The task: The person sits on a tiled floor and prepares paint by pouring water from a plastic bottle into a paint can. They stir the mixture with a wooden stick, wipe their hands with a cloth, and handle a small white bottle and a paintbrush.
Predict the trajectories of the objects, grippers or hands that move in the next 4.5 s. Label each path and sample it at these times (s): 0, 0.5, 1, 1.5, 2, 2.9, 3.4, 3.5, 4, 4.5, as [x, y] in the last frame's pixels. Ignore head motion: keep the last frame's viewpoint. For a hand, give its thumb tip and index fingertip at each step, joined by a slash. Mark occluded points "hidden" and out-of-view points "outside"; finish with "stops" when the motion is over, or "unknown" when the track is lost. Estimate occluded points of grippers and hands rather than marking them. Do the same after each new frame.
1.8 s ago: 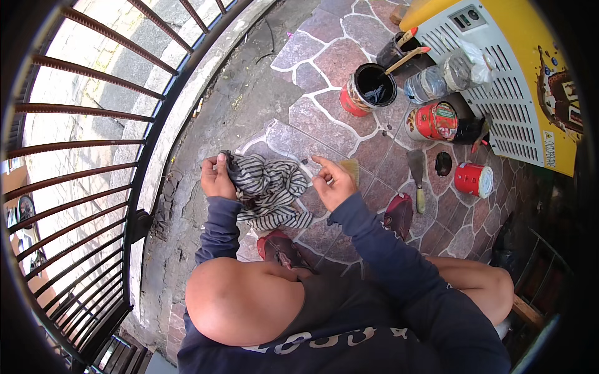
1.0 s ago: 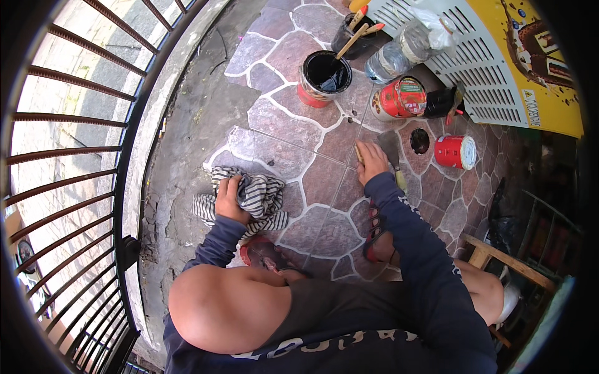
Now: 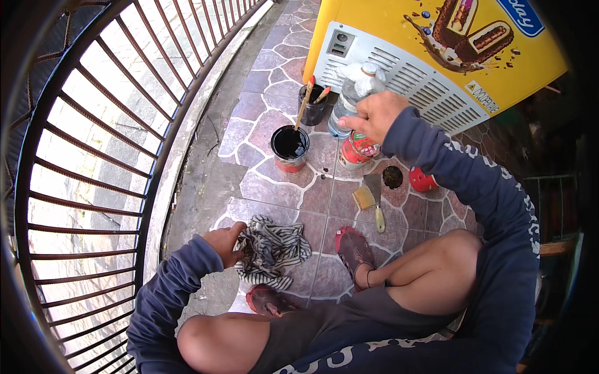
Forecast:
clear plastic bottle with blue neck: [350, 101] [346, 106] [385, 69] [273, 164] [223, 190] [237, 177] [241, 179] [233, 182] [220, 181] [216, 186]
white plastic bag: [360, 77] [349, 75] [405, 29] [236, 141] [180, 170] [202, 164] [212, 146] [228, 140] [325, 216] [321, 211]
left hand: [239, 253]/[242, 229] [237, 64]/[223, 57] [374, 140]/[349, 88] [287, 191]/[245, 140] [243, 198]/[202, 166] [251, 193]/[213, 163] [254, 199]/[216, 167] [248, 202]/[209, 170] [240, 194]/[196, 166] [245, 203]/[187, 169]
right hand: [349, 126]/[366, 121] [346, 87]/[351, 63] [414, 40]/[416, 9] [282, 136]/[243, 120] [207, 176]/[184, 173] [227, 166]/[198, 140] [232, 136]/[221, 119] [237, 127]/[234, 109] [326, 202]/[319, 192] [332, 209]/[319, 194]

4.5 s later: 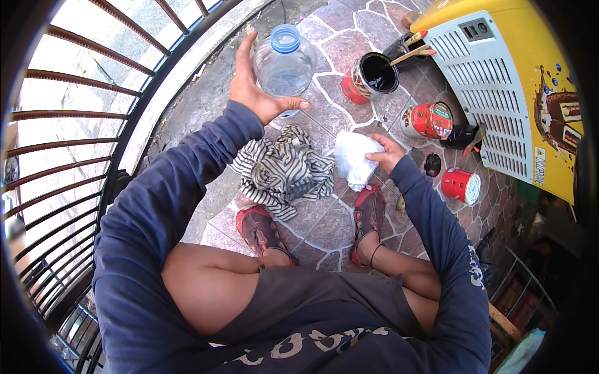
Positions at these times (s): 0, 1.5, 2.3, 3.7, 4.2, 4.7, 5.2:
black and white striped cloth: [284, 170] [286, 169] [268, 184] [273, 172] [277, 164] stops
clear plastic bottle with blue neck: [285, 69] [285, 72] [285, 72] [285, 72] [285, 72] [290, 63] [317, 62]
white plastic bag: [356, 156] [333, 136] [334, 172] stops
wooden stirring stick: [405, 57] [405, 57] [405, 57] [405, 57] [405, 57] [402, 56] [381, 65]
left hand: [310, 107]/[255, 32] [277, 190]/[274, 159] [266, 184]/[264, 182] [263, 157]/[257, 164] [291, 118]/[232, 62] [304, 90]/[266, 48] [297, 95]/[285, 40]
right hand: [370, 161]/[363, 138] [329, 141]/[331, 134] [343, 98]/[300, 112] [304, 130]/[305, 131] [417, 51]/[427, 78] [402, 49]/[408, 46] [384, 57]/[384, 61]

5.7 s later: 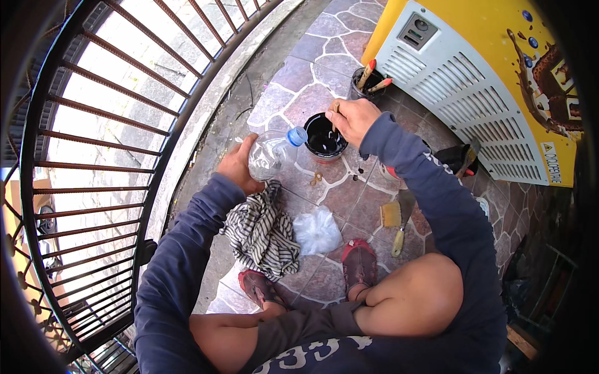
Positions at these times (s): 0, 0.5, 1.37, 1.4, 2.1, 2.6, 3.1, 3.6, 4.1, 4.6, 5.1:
clear plastic bottle with blue neck: [269, 155] [273, 160] [276, 165] stops
wooden stirring stick: [334, 116] [339, 110] [326, 128] [325, 121] [330, 125] [330, 110] [331, 106] [321, 118] [329, 123] [332, 112] [318, 118]
left hand: [261, 182]/[255, 134] [262, 188]/[260, 142] [259, 193]/[259, 148] [260, 192]/[259, 147] [258, 186]/[258, 145] [257, 183]/[258, 147] [258, 188]/[257, 150] stops

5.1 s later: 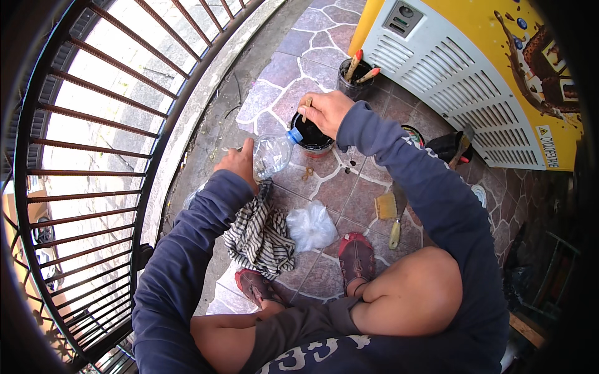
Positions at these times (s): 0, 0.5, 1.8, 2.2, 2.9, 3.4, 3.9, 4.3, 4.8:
wooden stirring stick: [306, 111] [314, 101] [329, 103] [328, 103] [307, 118] [321, 92] [313, 108] [322, 116] [322, 96]
left hand: [250, 183]/[249, 150] [251, 181]/[249, 150] [245, 170]/[248, 143] [246, 170]/[248, 142] [251, 183]/[250, 147] [252, 187]/[249, 143] [251, 183]/[250, 146] [249, 179]/[249, 146] [247, 172]/[249, 144]
right hand: [302, 110]/[305, 109] [305, 107]/[310, 107] [326, 95]/[328, 95] [325, 95]/[328, 95] [307, 108]/[312, 108] [310, 99]/[316, 96] [311, 103]/[314, 103] stops

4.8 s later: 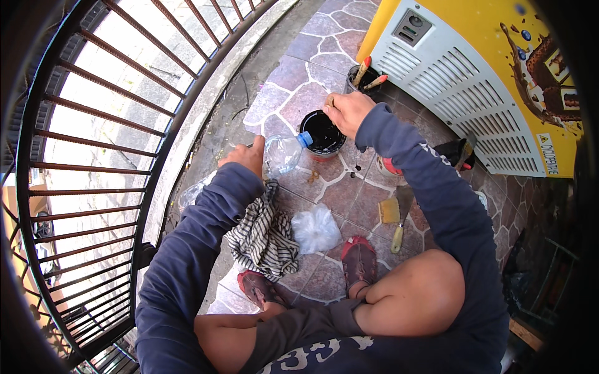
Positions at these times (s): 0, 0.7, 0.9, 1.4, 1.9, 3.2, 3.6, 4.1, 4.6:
clear plastic bottle with blue neck: [277, 156] [276, 157] [275, 159] [273, 157] [264, 153] [221, 138] [165, 164] [159, 167] [165, 168]
wooden stirring stick: [330, 101] [319, 119] [326, 124] [327, 102] [314, 120] [318, 108] [319, 130] [354, 105] [355, 103]
left hand: [254, 173]/[257, 146] [255, 178]/[257, 145] [259, 187]/[257, 145] [261, 190]/[254, 143] [255, 187]/[245, 139] [236, 181]/[193, 124] [216, 208]/[148, 141] [195, 195]/[137, 144] [203, 203]/[139, 146]
right hand: [321, 109]/[325, 109] [319, 112]/[321, 112] [318, 114]/[322, 113] [318, 111]/[321, 111] [313, 117]/[315, 118] [310, 113]/[315, 110] [316, 121]/[320, 121] [374, 85]/[369, 82] [368, 86]/[364, 83]

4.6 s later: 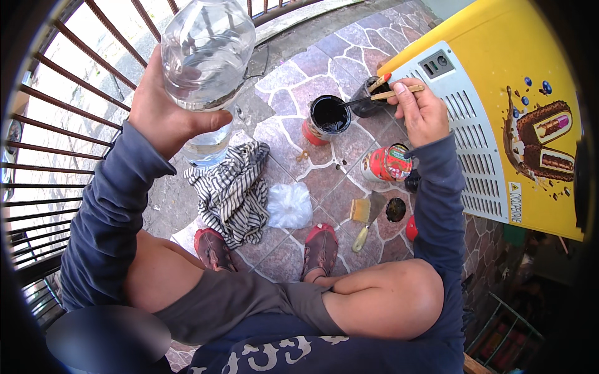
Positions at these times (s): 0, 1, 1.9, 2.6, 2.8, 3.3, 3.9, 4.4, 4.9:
clear plastic bottle with blue neck: [208, 70] [227, 69] [225, 68] [234, 65] [241, 66] [239, 66] [235, 65] [241, 64] [241, 63]
wooden stirring stick: [380, 95] [340, 94] [332, 114] [326, 115] [342, 95] [326, 110] [331, 107] [332, 102] [326, 110]
left hand: [230, 117]/[188, 42] [238, 115]/[209, 42] [239, 116]/[206, 44] [246, 110]/[217, 40] [251, 111]/[223, 41] [252, 109]/[223, 41] [253, 112]/[220, 40] [257, 113]/[224, 39] [260, 114]/[227, 41]
right hand: [397, 86]/[392, 85] [333, 93]/[336, 95] [328, 101]/[331, 103] [327, 104]/[330, 104] [330, 99]/[333, 100] [328, 100]/[329, 101] stops

